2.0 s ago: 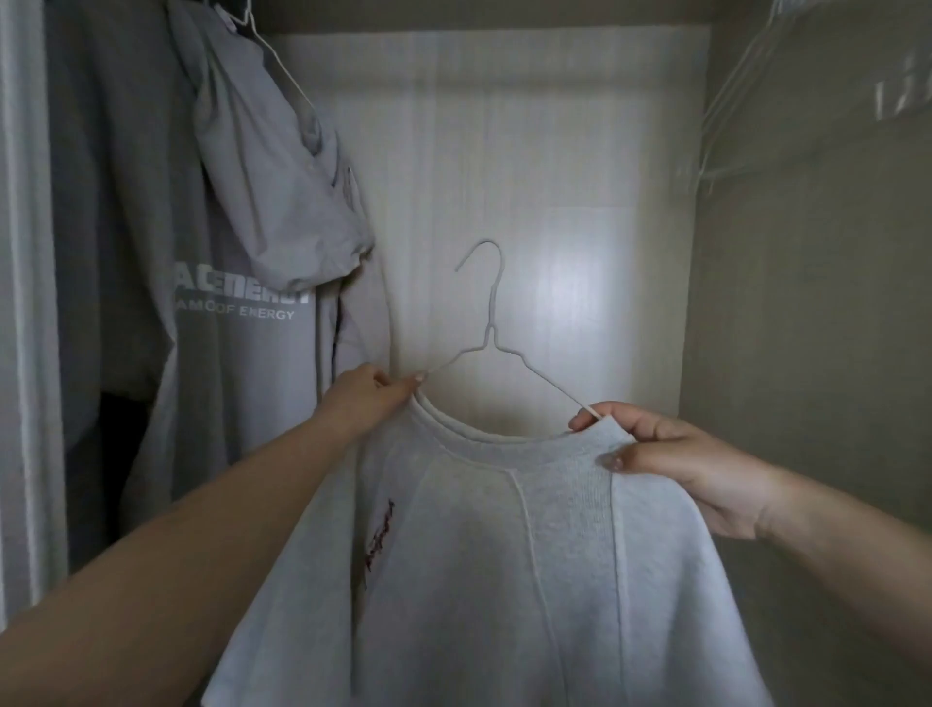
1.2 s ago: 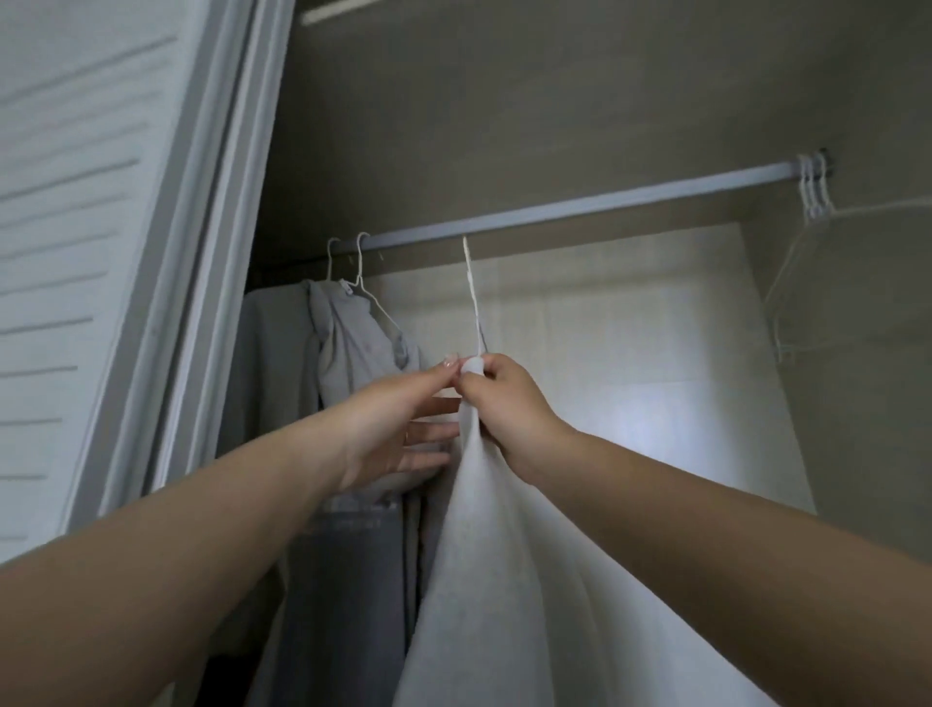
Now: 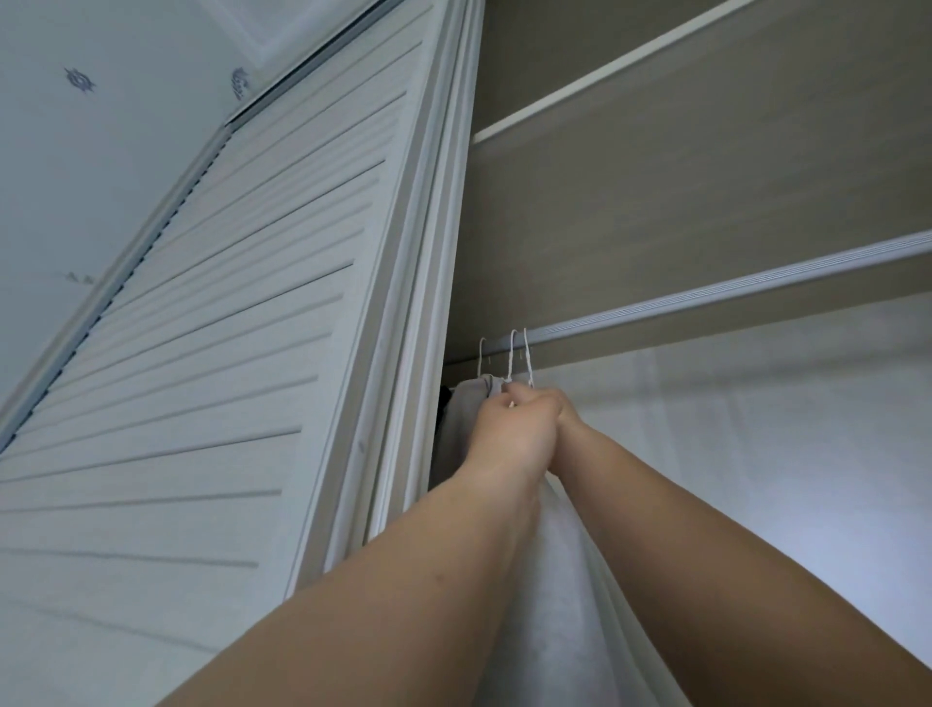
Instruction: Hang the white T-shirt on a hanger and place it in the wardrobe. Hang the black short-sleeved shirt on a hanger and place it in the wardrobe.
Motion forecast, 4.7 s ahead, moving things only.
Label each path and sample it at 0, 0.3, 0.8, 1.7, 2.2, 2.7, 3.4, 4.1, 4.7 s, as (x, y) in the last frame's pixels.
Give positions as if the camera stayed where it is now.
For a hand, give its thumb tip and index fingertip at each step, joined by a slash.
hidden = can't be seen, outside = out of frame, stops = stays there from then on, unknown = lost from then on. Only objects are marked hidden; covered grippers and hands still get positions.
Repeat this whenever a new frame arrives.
white T-shirt with red lettering: (568, 612) (559, 621) outside stops
white wire hanger: (530, 379) (536, 377) (562, 375) stops
left hand: (561, 394)/(545, 402) (534, 387)/(514, 371) (692, 667)/(652, 604) unknown
right hand: (509, 393)/(502, 399) (551, 414)/(550, 411) (784, 659)/(740, 607) unknown

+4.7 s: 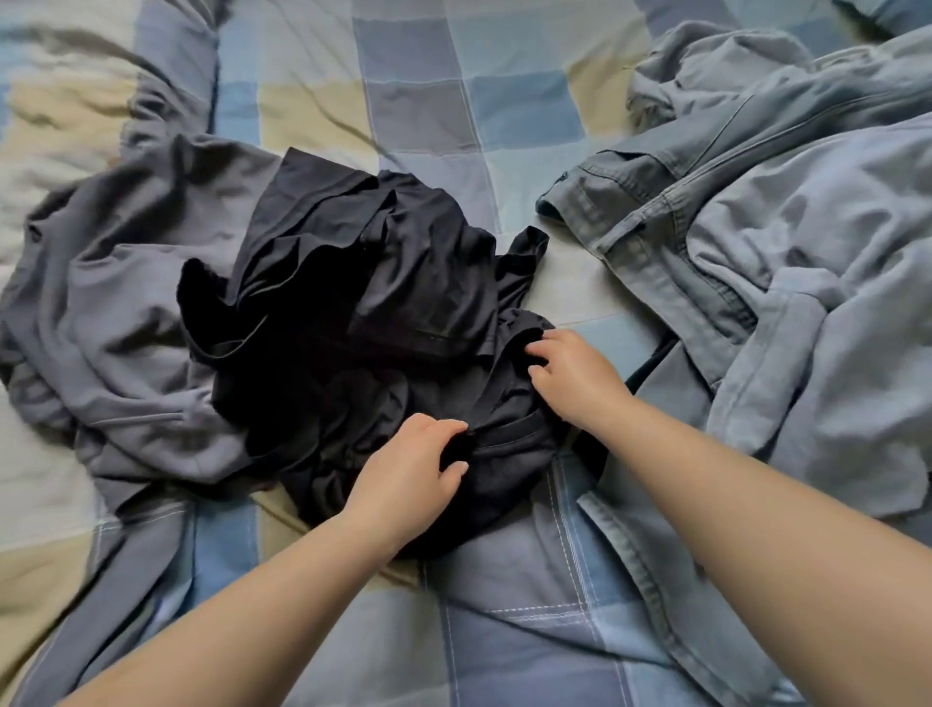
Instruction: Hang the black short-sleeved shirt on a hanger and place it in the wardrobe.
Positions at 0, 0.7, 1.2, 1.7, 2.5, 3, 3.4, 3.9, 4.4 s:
black short-sleeved shirt with white tag: (386, 335) (300, 266) hidden hidden hidden hidden hidden hidden hidden
right hand: (531, 361)/(522, 342) (445, 566)/(453, 458) unknown

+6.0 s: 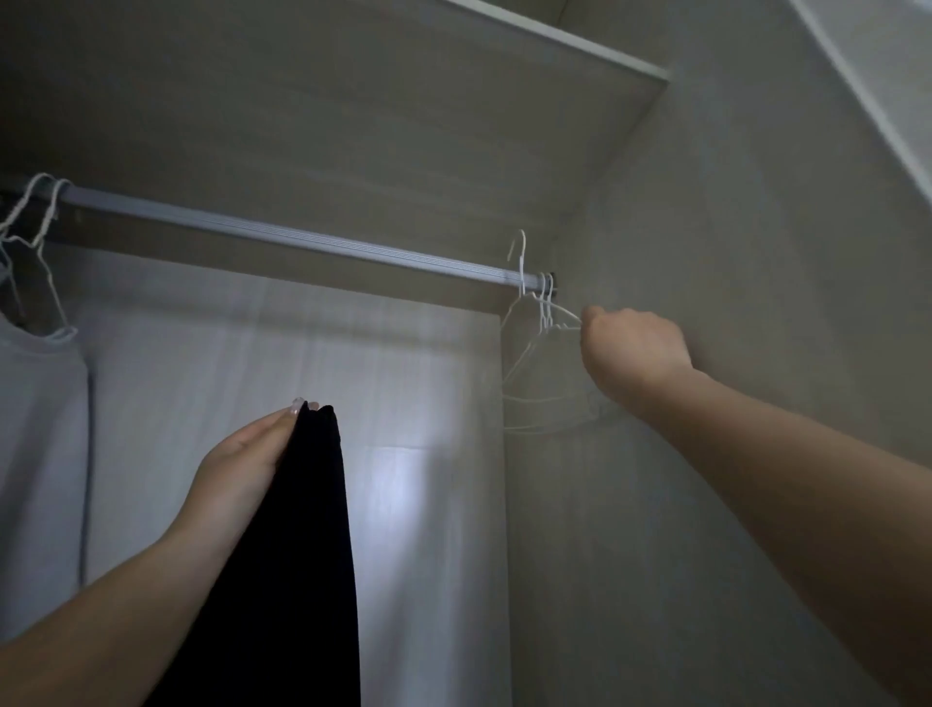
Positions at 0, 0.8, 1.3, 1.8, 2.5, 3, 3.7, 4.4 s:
black short-sleeved shirt with white tag: (284, 583) outside outside outside outside outside outside outside
white wire hanger: (527, 306) (334, 534) (262, 610) (221, 658) (207, 646) (241, 600) (101, 616) outside
left hand: (302, 406)/(311, 402) (113, 634)/(112, 611) (49, 694)/(42, 687) (104, 706)/(100, 700) (224, 560)/(222, 551) (250, 522)/(250, 518) (82, 567)/(97, 551) (242, 632)/(251, 611)
right hand: (607, 327)/(596, 325) (508, 524)/(486, 526) (485, 578)/(457, 586) (453, 608)/(416, 603) (425, 698)/(410, 626) outside outside outside

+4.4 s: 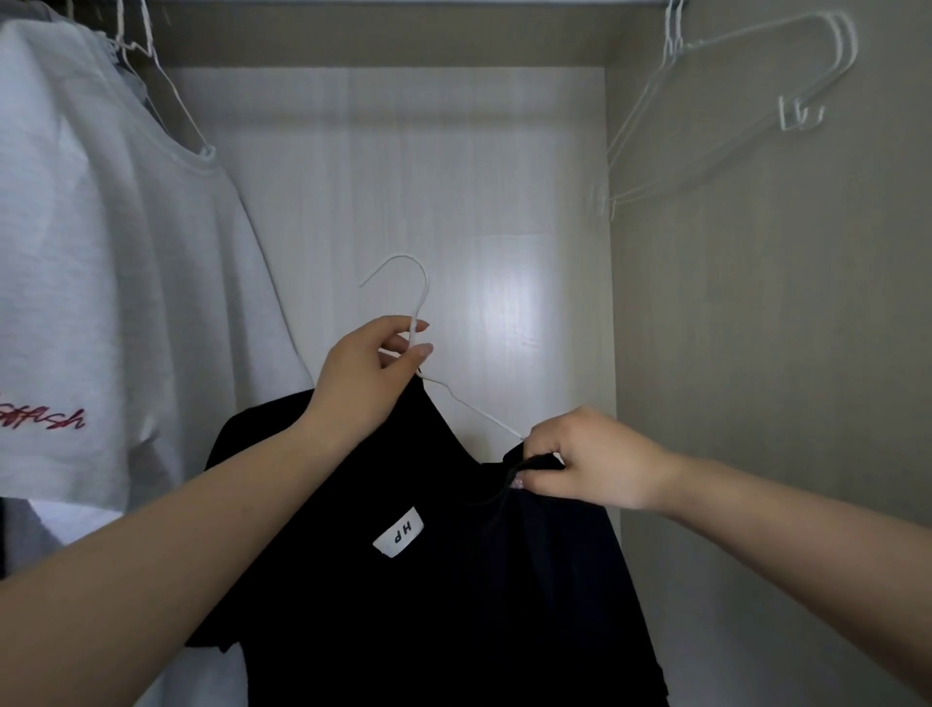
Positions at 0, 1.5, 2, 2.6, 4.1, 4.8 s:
black short-sleeved shirt with white tag: (430, 576) (483, 576) (535, 566) (510, 574) (329, 449) (225, 288)
white wire hanger: (425, 382) (476, 353) (503, 349) (499, 342) (269, 194) outside
left hand: (427, 341)/(431, 324) (379, 369)/(337, 404) (385, 396)/(374, 413) (353, 391)/(364, 407) (282, 216)/(332, 252) (121, 16)/(156, 21)
right hand: (508, 474)/(512, 475) (574, 414)/(591, 430) (603, 390)/(601, 404) (605, 386)/(601, 400) (269, 258)/(243, 244) (115, 6)/(109, 5)

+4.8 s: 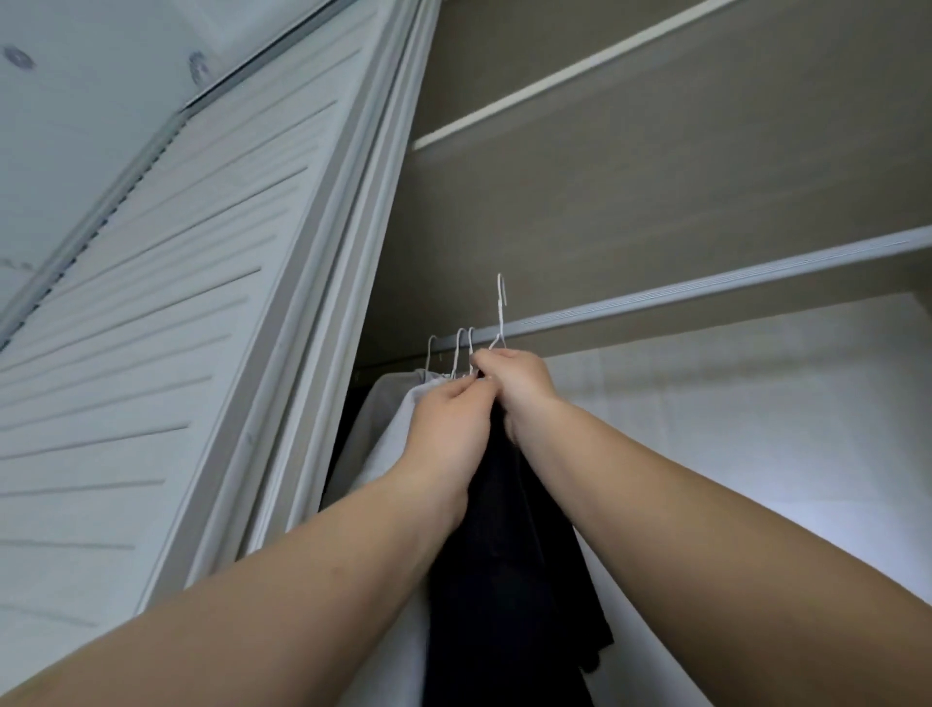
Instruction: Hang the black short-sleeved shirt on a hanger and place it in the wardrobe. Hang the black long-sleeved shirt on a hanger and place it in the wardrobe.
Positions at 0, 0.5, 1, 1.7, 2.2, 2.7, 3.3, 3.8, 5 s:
black short-sleeved shirt with white tag: (507, 576) (516, 597) (525, 619) outside stops
white wire hanger: (501, 340) (487, 362) (474, 383) (570, 409) hidden hidden hidden hidden hidden

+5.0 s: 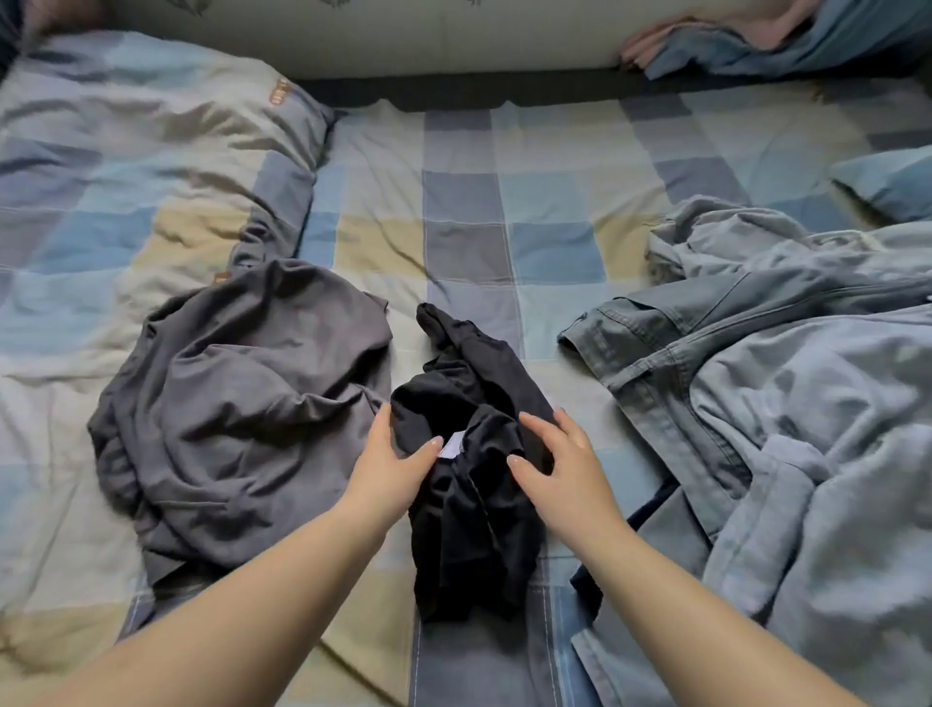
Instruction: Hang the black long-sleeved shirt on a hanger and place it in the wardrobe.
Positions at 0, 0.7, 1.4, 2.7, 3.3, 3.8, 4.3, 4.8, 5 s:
black long-sleeved shirt with printed label: (473, 466) (407, 483) hidden hidden hidden hidden hidden hidden hidden
left hand: (444, 438)/(418, 400) (459, 540)/(481, 519) unknown
right hand: (507, 455)/(514, 411) (426, 478)/(412, 484) unknown

